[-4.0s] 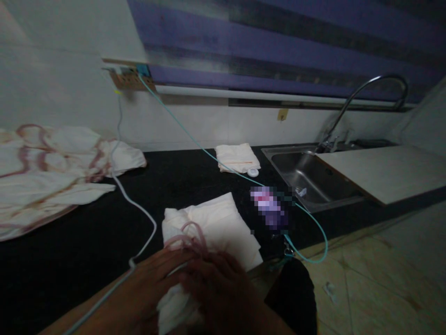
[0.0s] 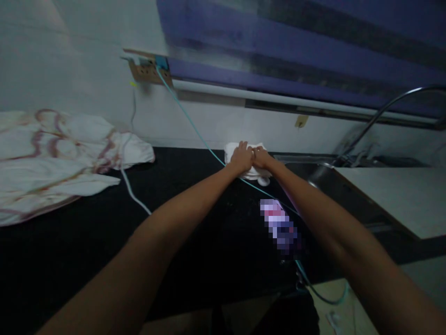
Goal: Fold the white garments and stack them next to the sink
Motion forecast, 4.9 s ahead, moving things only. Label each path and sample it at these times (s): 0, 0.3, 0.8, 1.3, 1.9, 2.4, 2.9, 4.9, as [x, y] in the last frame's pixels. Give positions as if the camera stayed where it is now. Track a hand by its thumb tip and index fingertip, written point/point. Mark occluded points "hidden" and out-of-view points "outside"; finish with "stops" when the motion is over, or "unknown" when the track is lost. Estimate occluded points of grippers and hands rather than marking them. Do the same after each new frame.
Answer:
white long-sleeved garment: [56, 188] [56, 188] [56, 188] [34, 195] outside [92, 232] [112, 235] [173, 244]
left hand: [251, 159]/[251, 151] [251, 212]/[257, 203] [159, 207]/[160, 202] [94, 180]/[64, 169] [6, 183]/[24, 175] [166, 300]/[179, 294] [154, 234]/[144, 214] [193, 233]/[209, 210]
right hand: [252, 155]/[252, 151] [254, 210]/[259, 192] [211, 219]/[214, 204] [202, 233]/[203, 223] [202, 235]/[201, 226] [197, 246]/[191, 222] [202, 242]/[201, 243] [226, 250]/[219, 244]

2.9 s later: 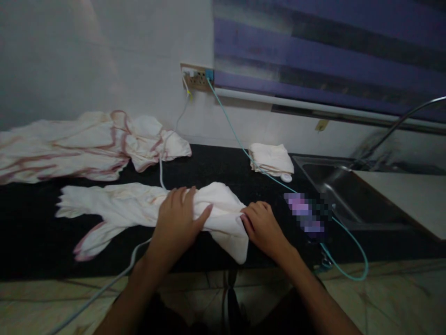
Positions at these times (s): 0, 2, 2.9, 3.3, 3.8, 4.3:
white long-sleeved garment: [164, 210] [209, 223] [209, 221] [210, 222] [207, 231] [203, 229]
left hand: [209, 207]/[199, 192] [242, 207]/[249, 192] [248, 204]/[242, 198] [255, 235]/[237, 249] [268, 233]/[254, 249] [248, 214]/[262, 218]
right hand: [243, 218]/[241, 219] [262, 226]/[256, 221] [266, 220]/[259, 210] [268, 222]/[261, 216] [274, 212]/[266, 208] [252, 220]/[258, 203]

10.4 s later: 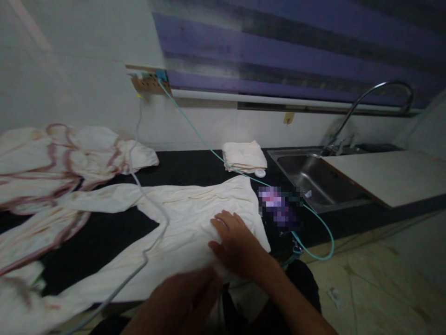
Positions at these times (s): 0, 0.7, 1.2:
white long-sleeved garment: [188, 233] [201, 232] [199, 228]
left hand: [219, 268]/[215, 276] [254, 190]/[247, 181] [253, 188]/[248, 179]
right hand: [213, 243]/[210, 225] [232, 249]/[225, 240] [239, 236]/[238, 220]

